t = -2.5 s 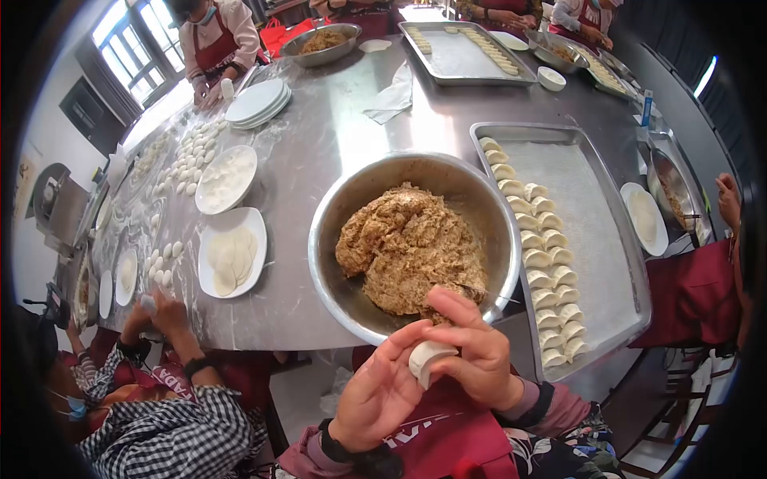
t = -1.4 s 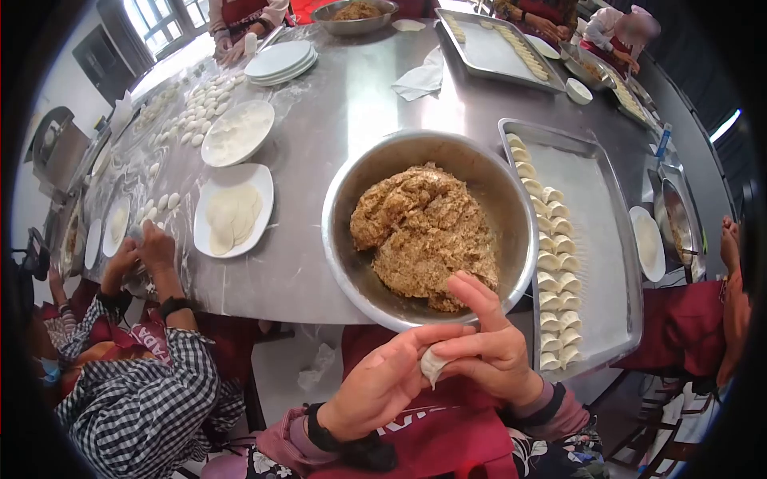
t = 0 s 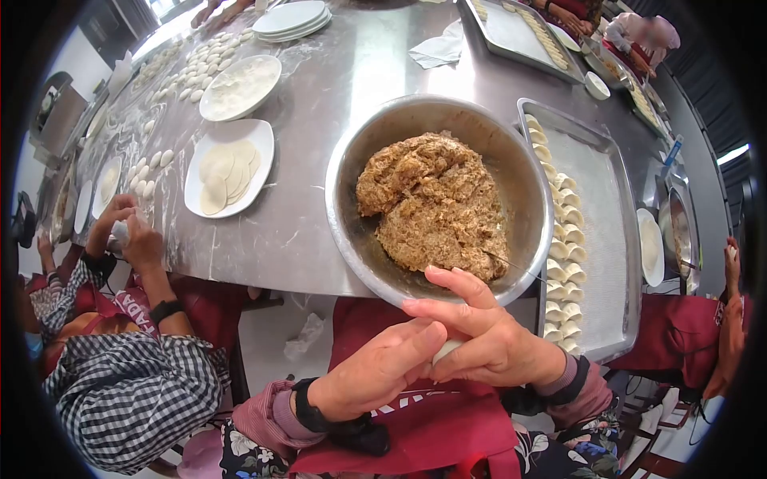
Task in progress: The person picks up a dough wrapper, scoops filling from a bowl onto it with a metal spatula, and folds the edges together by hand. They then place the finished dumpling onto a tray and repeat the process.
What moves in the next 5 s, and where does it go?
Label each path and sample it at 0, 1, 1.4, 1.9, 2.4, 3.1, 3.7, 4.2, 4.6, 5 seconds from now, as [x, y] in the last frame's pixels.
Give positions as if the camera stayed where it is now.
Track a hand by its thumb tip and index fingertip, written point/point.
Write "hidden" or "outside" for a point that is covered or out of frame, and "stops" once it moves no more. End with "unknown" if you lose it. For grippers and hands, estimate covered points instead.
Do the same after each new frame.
folded white dumpling: [447, 351] [453, 359] [466, 366] [483, 370] [477, 371] [473, 385] [620, 295] [596, 175] [574, 163] [568, 162]
left hand: [431, 318]/[463, 340] [424, 326]/[472, 321] [438, 340]/[483, 311] [453, 345]/[499, 310] [438, 346]/[492, 311] [434, 348]/[482, 319] [350, 317]/[416, 275] [260, 240]/[278, 228] [278, 234]/[293, 226] unknown
right hand: [441, 383]/[440, 373] [449, 368]/[443, 350] [458, 358]/[456, 339] [489, 360]/[473, 323] [483, 369]/[484, 307] [459, 379]/[465, 353] [611, 297]/[612, 274] [589, 174]/[588, 170] [568, 163]/[565, 159] [566, 165]/[564, 157]

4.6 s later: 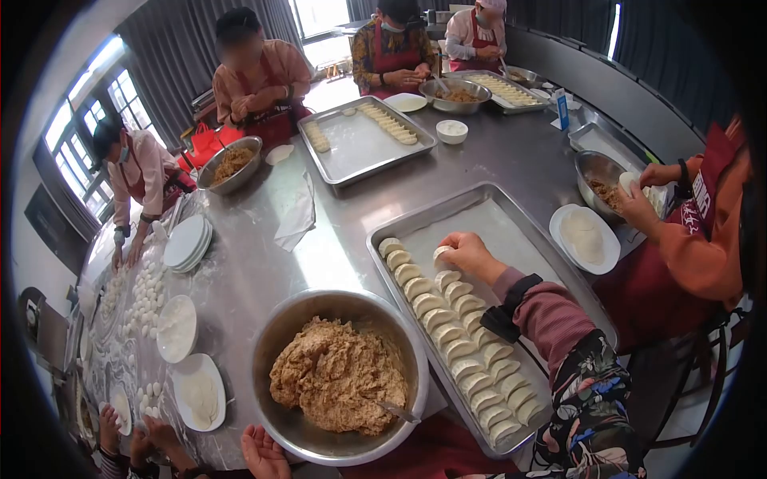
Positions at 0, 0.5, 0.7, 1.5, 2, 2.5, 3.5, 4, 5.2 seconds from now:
metal spatula: [399, 412] [399, 412] [399, 412] [399, 412] [399, 412] [392, 414] [379, 416] [373, 429] [370, 446]
right hand: [440, 256]/[439, 251] [439, 259]/[437, 250] [444, 260]/[442, 255] [444, 262]/[439, 257] [445, 261]/[441, 252] [408, 362]/[412, 363] [359, 430]/[352, 427] [369, 470]/[364, 473] [348, 469]/outside

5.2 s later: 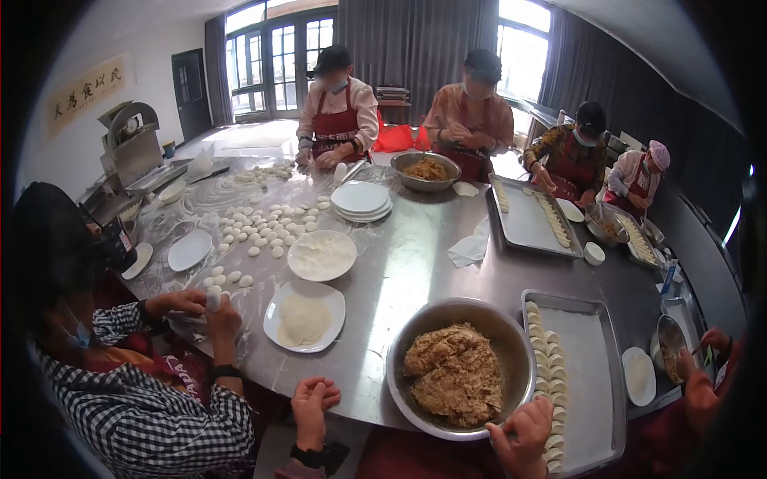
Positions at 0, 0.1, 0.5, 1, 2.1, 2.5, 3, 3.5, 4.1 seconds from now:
left hand: [320, 383]/[322, 379] [319, 385]/[322, 380] [318, 384]/[321, 380] [319, 383]/[322, 379] [291, 327]/[289, 310] [295, 330]/[295, 318] [300, 329]/[304, 320] [294, 336]/[294, 329] [290, 331]/[289, 328]
right hand: [494, 422]/[512, 430] [491, 426]/[512, 435] [502, 424]/[511, 433] [500, 419]/[501, 411] [530, 418]/[539, 404] [523, 419]/[527, 407] [525, 417]/[528, 408] [519, 419]/[525, 406] [507, 411]/[509, 403]

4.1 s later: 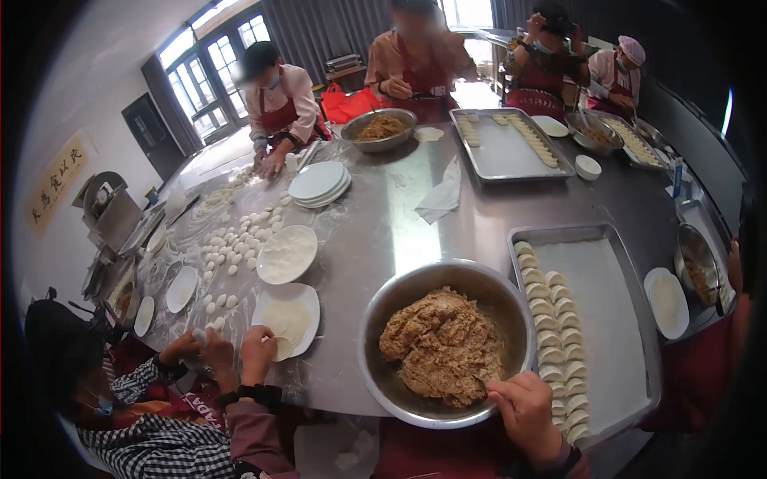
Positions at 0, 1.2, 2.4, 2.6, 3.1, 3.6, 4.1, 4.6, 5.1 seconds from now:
round dough wrapper: hidden [333, 374] [412, 379] [434, 379] [426, 375] [414, 377] [383, 377] [382, 381] [399, 379]
metal spatula: [489, 384] [508, 332] [465, 382] [452, 398] [448, 407] [473, 391] [499, 353] [493, 365] [507, 357]
left hand: [272, 341]/[270, 339] [322, 377]/[328, 362] [368, 382]/[402, 363] [385, 381]/[425, 362] [377, 377]/[420, 357] [359, 382]/[405, 360] [332, 379]/[373, 361] [333, 384]/[367, 364] [351, 385]/[383, 363]
right hand: [492, 396]/[493, 388] [533, 350]/[530, 339] [522, 395]/[515, 379] [495, 429]/[490, 416] [497, 437]/[490, 426] [532, 382]/[520, 375] [531, 366]/[527, 356] [525, 376]/[521, 367] [547, 359]/[538, 352]

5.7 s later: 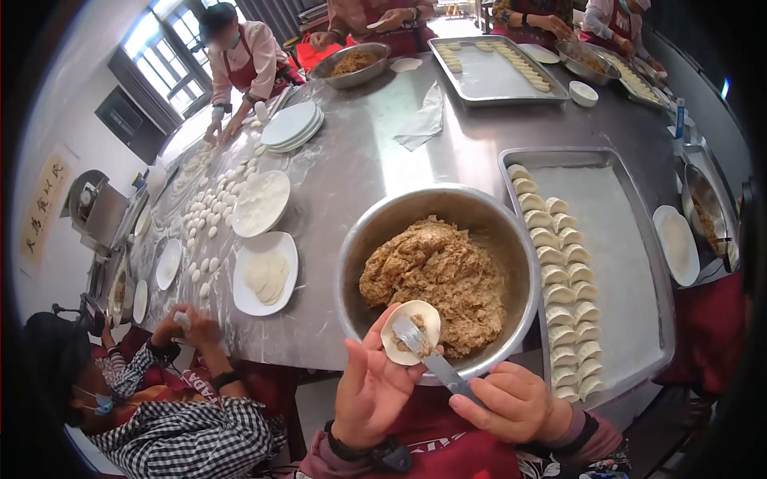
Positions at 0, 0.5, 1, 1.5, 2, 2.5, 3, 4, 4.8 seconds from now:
round dough wrapper: [394, 338] [410, 346] [417, 346] [361, 351] [430, 371] [442, 389] [433, 385] [422, 388] [423, 387]
metal spatula: [439, 364] [476, 337] [465, 344] [508, 321] [515, 325] [521, 323] stops
right hand: [480, 407]/[466, 399] [539, 323]/[523, 317] [519, 329]/[504, 324] [554, 339]/[549, 327] [553, 340]/[558, 320] [456, 415]/[465, 415] [444, 403]/[450, 395] [458, 383]/[447, 376] [449, 393]/[453, 382]

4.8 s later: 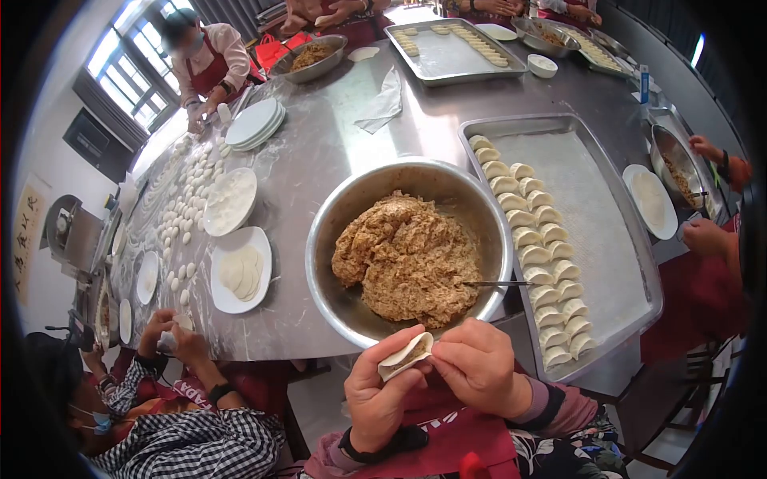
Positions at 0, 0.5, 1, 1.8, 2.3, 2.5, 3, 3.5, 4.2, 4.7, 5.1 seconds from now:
round dough wrapper: [405, 356] [407, 356] [403, 354] [408, 354] [422, 361] [415, 358] [413, 354] [375, 348] [353, 334] [374, 332] [380, 337]
metal spatula: [499, 284] [499, 284] [499, 284] [499, 284] [499, 284] [499, 284] [499, 284] [499, 284] [546, 270] [482, 327] [481, 328]
left hand: [416, 371]/[404, 334] [419, 366]/[412, 334] [409, 358]/[403, 324] [414, 363]/[402, 328] [432, 374]/[428, 336] [431, 370]/[409, 319] [420, 364]/[413, 328] [380, 357]/[365, 319] [361, 336]/[347, 309] [383, 332]/[368, 309] [386, 335]/[375, 315]
right hand: [433, 359]/[435, 346] [434, 357]/[436, 348] [433, 352]/[433, 344] [428, 359]/[432, 350] [432, 362]/[441, 353] [431, 361]/[435, 349] [429, 361]/[437, 350] [550, 302]/[556, 264] [571, 265]/[564, 267] [523, 327]/[519, 319] [517, 327]/[512, 320]

